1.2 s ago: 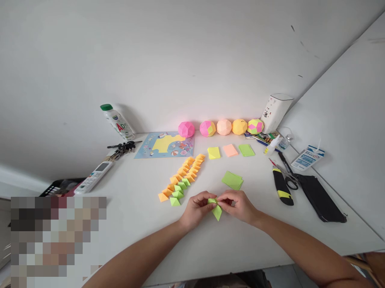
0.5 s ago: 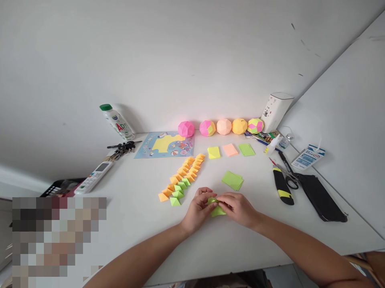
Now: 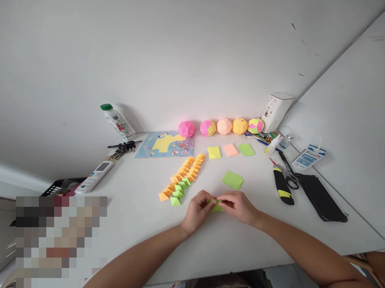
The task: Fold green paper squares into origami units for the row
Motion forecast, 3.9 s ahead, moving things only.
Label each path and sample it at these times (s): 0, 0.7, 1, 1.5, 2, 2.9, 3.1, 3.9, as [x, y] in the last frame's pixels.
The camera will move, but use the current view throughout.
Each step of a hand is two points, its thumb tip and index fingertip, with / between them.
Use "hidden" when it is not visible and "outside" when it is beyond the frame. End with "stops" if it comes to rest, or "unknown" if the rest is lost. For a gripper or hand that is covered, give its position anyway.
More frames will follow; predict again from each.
left hand: [216, 201]/[216, 202] [216, 200]/[215, 205] [216, 201]/[214, 206] [216, 200]/[215, 205] [216, 200]/[214, 206] [213, 198]/[209, 208] [214, 198]/[214, 199] [212, 198]/[210, 202]
right hand: [221, 203]/[216, 203] [220, 202]/[218, 205] [221, 203]/[219, 207] [220, 200]/[221, 205] [219, 201]/[222, 207] [225, 197]/[227, 204] [225, 199]/[228, 205] [221, 200]/[220, 199]

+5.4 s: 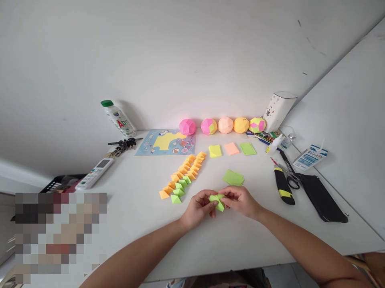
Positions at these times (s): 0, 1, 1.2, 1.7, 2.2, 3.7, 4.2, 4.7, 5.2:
left hand: [217, 202]/[217, 196] [218, 200]/[216, 195] [218, 199]/[216, 196] [217, 202]/[219, 201] [217, 202]/[219, 202] [218, 201]/[219, 204] [216, 198]/[217, 206] [215, 191]/[220, 201] [214, 190]/[217, 197]
right hand: [222, 199]/[218, 196] [220, 206]/[215, 199] [222, 201]/[215, 199] [220, 199]/[219, 198] [220, 201]/[219, 200] [221, 201]/[221, 206] [224, 197]/[226, 203] [224, 201]/[219, 204] [221, 202]/[217, 198]

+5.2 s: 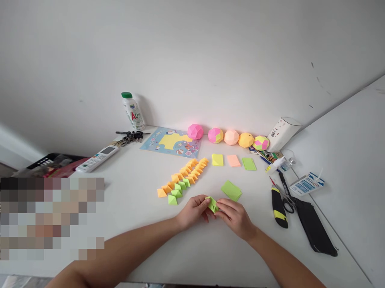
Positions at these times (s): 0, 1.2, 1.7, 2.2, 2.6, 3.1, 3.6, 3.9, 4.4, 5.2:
green origami paper: [212, 205] [212, 205] [211, 204] [211, 204] [211, 207] [212, 212] [211, 213] [211, 215] [211, 213] [211, 207]
left hand: [213, 199]/[214, 206] [211, 200]/[215, 206] [213, 204]/[215, 199] [214, 202]/[211, 207] [212, 197]/[209, 208] [214, 201]/[210, 210] [214, 202]/[210, 212] [214, 203]/[210, 211] [213, 201]/[209, 210] [217, 209]/[216, 211]
right hand: [217, 212]/[214, 207] [218, 212]/[214, 208] [220, 209]/[215, 206] [215, 210]/[216, 212] [215, 213]/[215, 213] [214, 217]/[213, 217] [213, 218]/[212, 220] [214, 218]/[212, 219] [217, 214]/[210, 217] [218, 213]/[215, 219]

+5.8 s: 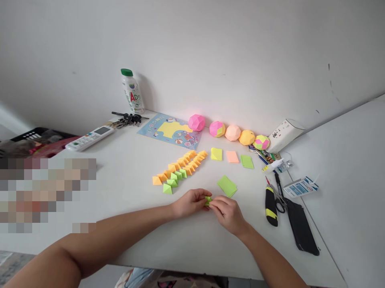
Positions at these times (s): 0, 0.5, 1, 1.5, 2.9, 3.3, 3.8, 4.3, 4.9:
left hand: [212, 201]/[212, 198] [211, 208]/[214, 196] [213, 208]/[216, 197] [212, 208]/[216, 195] [214, 204]/[208, 215] [211, 198]/[206, 209] stops

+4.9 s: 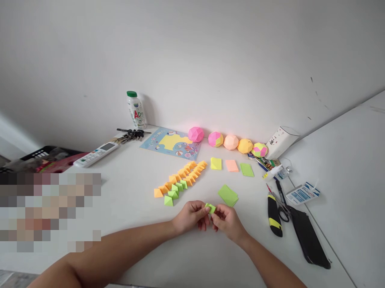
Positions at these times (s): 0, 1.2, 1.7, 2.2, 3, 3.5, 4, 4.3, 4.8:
green origami paper: [211, 208] [209, 209] [211, 206] [210, 207] [211, 211] [212, 213] [212, 214] [212, 216] [212, 217]
left hand: [212, 206]/[207, 217] [211, 203]/[208, 207] [211, 208]/[213, 208] [212, 211]/[215, 208] [212, 216]/[215, 209] [213, 219]/[217, 212] [213, 221]/[217, 211] [213, 223]/[219, 213] [207, 226]/[218, 214]
right hand: [211, 215]/[215, 219] [212, 215]/[208, 218] [212, 213]/[211, 216] [212, 211]/[212, 212] [210, 218]/[214, 206] [212, 222]/[213, 208] [213, 223]/[214, 209] [214, 226]/[213, 211] [215, 227]/[212, 213]

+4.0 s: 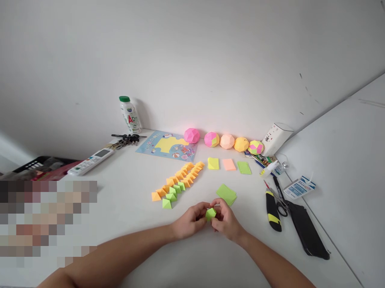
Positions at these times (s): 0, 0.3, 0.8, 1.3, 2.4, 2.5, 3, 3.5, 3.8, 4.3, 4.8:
right hand: [212, 223]/[212, 208] [214, 225]/[211, 211] [214, 226]/[211, 212] [211, 223]/[209, 210] [214, 226]/[209, 212] [213, 225]/[209, 212] [210, 217]/[209, 213] [211, 214]/[207, 213] [210, 219]/[204, 215] [210, 215]/[206, 216] [210, 214]/[208, 217]

